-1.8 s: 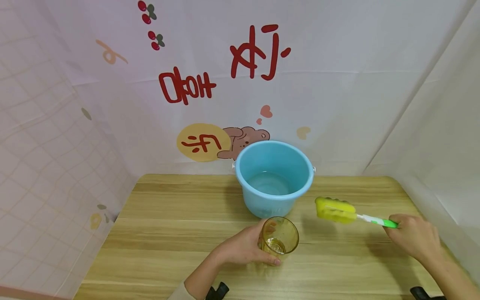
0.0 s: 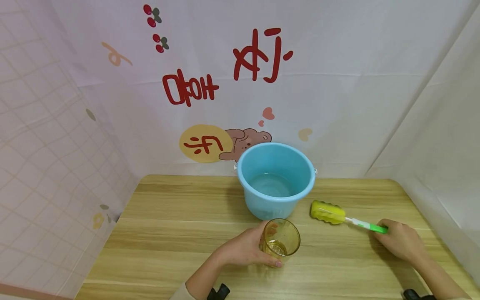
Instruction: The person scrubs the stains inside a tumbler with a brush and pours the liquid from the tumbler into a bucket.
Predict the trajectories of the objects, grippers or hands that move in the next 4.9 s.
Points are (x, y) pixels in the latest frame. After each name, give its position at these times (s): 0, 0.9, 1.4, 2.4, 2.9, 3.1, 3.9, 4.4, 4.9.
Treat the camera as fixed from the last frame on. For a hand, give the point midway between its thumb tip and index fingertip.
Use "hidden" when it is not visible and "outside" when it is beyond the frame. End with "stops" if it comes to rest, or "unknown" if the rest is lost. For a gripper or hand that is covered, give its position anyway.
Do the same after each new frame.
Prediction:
yellow sponge brush with green handle: (358, 223) (358, 225) (369, 228) stops
right hand: (377, 233) (377, 233) (375, 220) (357, 201) (344, 196) (336, 195) (319, 188) (314, 183) (310, 182)

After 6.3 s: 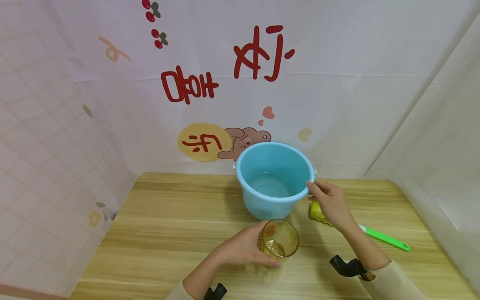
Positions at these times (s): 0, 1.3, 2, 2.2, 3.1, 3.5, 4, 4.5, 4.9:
amber transparent tumbler: (277, 242) (268, 239) (251, 230) (246, 226) (230, 207) (222, 197) (222, 187) (222, 179) (223, 174)
left hand: (284, 246) (275, 242) (257, 233) (253, 230) (236, 209) (228, 196) (227, 186) (228, 179) (230, 174)

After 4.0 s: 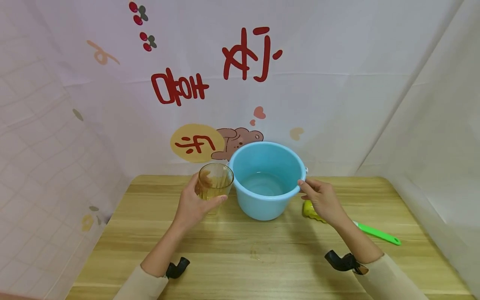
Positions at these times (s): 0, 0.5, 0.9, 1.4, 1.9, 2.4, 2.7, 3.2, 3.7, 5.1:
amber transparent tumbler: (214, 187) (214, 179) (215, 175) (217, 170) (219, 165) (220, 165) (221, 163) stops
left hand: (220, 186) (220, 179) (222, 174) (224, 166) (224, 163) (227, 162) (228, 161) (229, 161) (231, 162) (234, 162)

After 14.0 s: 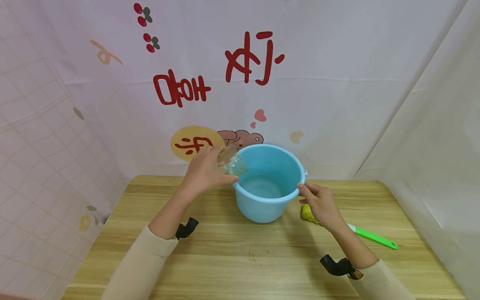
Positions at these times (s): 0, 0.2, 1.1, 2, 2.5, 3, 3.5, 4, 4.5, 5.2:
amber transparent tumbler: (224, 164) (222, 165) (216, 170) (215, 190) (226, 198) (241, 212) (253, 225) (261, 230) (266, 233) (268, 237)
left hand: (232, 163) (232, 162) (220, 165) (220, 190) (232, 200) (247, 217) (258, 227) (267, 231) (271, 235) (272, 242)

